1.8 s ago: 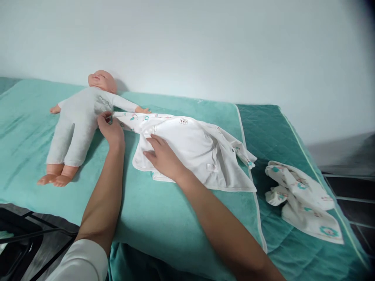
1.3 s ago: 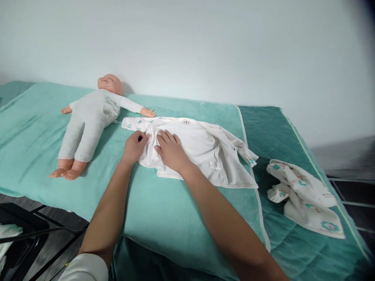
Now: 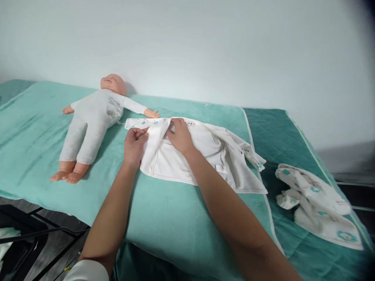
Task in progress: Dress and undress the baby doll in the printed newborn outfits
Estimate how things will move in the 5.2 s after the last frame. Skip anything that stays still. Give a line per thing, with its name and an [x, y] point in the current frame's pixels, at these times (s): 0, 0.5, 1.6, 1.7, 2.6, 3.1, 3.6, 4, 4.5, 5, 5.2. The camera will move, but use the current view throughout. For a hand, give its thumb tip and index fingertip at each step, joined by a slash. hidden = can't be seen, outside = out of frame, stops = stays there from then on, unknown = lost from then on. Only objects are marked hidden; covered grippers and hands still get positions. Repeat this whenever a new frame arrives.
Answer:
printed long-sleeved baby shirt: [195, 153] [194, 152] [195, 153] [195, 153] [196, 152] [195, 153] [192, 152] [191, 151] [190, 150] stops
left hand: [148, 134]/[142, 134] [149, 135]/[147, 135] [160, 141]/[160, 141] [160, 141]/[162, 139] [155, 137]/[154, 139] [152, 139]/[153, 133] [165, 161]/[166, 147] [192, 170]/[193, 157] [234, 151]/[233, 141] [231, 156]/[232, 144] [229, 154]/[230, 143]
right hand: [169, 129]/[168, 122] [166, 130]/[160, 129] [167, 132]/[160, 129] [167, 133]/[158, 127] [166, 131]/[165, 128] [166, 129]/[160, 124] [188, 158]/[183, 150] [252, 150]/[259, 155] [270, 149]/[275, 139] [257, 147]/[262, 144] [258, 148]/[266, 145]

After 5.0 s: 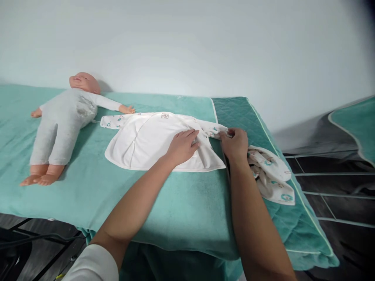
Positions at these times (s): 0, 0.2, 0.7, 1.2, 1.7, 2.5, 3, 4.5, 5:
baby doll with white cloth body: [63, 114] [63, 114] [63, 114] [63, 114] [63, 114] [63, 114] [63, 114] [67, 119] [131, 120]
left hand: [199, 142]/[200, 132] [196, 140]/[198, 131] [200, 144]/[202, 134] [203, 140]/[203, 127] [198, 145]/[200, 133] [219, 172]/[211, 156] [217, 166]/[213, 166] [51, 116]/[70, 128] [112, 123]/[118, 118]
right hand: [221, 133]/[226, 129] [223, 133]/[229, 130] [223, 127]/[223, 120] [227, 126]/[229, 121] [230, 130]/[229, 118] [197, 130]/[200, 131] [200, 120]/[201, 124] unknown

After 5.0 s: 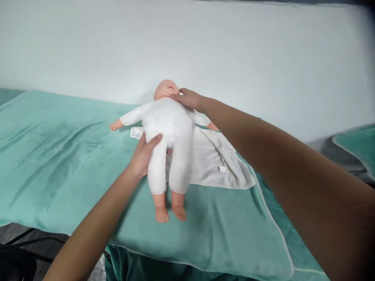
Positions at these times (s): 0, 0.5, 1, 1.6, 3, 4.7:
baby doll with white cloth body: [169, 131] [207, 146] [202, 148] [209, 152] [206, 150] [196, 146]
printed long-sleeved baby shirt: [202, 158] [202, 158] [195, 153] stops
left hand: [162, 134]/[158, 128] [192, 143]/[191, 151] [175, 139]/[175, 141] [158, 134]/[157, 133] [166, 134]/[170, 134] [190, 115]/[184, 120]
right hand: [168, 96]/[175, 93] [207, 114]/[213, 103] [168, 132]/[169, 128] [172, 128]/[174, 127] [171, 130]/[177, 131] [212, 136]/[210, 123]

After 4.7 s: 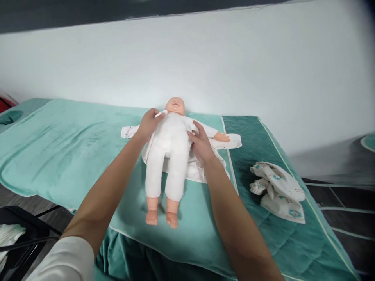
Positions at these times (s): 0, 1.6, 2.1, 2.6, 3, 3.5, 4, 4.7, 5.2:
baby doll with white cloth body: [171, 142] [164, 144] [162, 144] [163, 145] [165, 149] stops
printed long-sleeved baby shirt: [179, 148] [188, 156] [186, 151] [186, 150] [169, 142] [168, 142] [168, 143] [166, 144] [171, 141]
left hand: [165, 115]/[160, 119] [196, 130]/[202, 126] [188, 129]/[194, 129] [191, 130]/[195, 126] [173, 116]/[178, 117] [147, 151]/[147, 148] [144, 167]/[146, 161] [144, 144]/[147, 144] [154, 127]/[164, 131]
right hand: [186, 134]/[191, 123] [197, 137]/[197, 135] [230, 124]/[218, 130] [215, 119]/[205, 124] [189, 137]/[181, 134] [171, 145]/[165, 141] [188, 166]/[190, 161] [183, 150]/[186, 144] [174, 118]/[176, 120]

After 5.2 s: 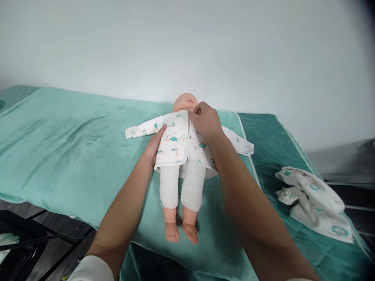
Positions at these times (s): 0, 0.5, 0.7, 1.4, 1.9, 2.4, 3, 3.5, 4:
printed baby pants: [313, 201] [313, 201] [313, 201] [313, 201] [313, 201] [313, 201] [313, 201] [318, 201] [301, 224]
left hand: [168, 125]/[177, 129] [147, 123]/[154, 121] [138, 120]/[142, 117] [170, 154]/[166, 139] [158, 151]/[160, 148] [155, 148]/[153, 141] [146, 152]/[145, 148] [155, 170]/[159, 165] [157, 175]/[159, 172]
right hand: [192, 115]/[194, 117] [198, 156]/[198, 140] [222, 152]/[221, 148] [286, 180]/[303, 169] [207, 165]/[206, 152] [219, 160]/[215, 166] [212, 172]/[210, 159] [282, 198]/[286, 181] [275, 199]/[266, 184]

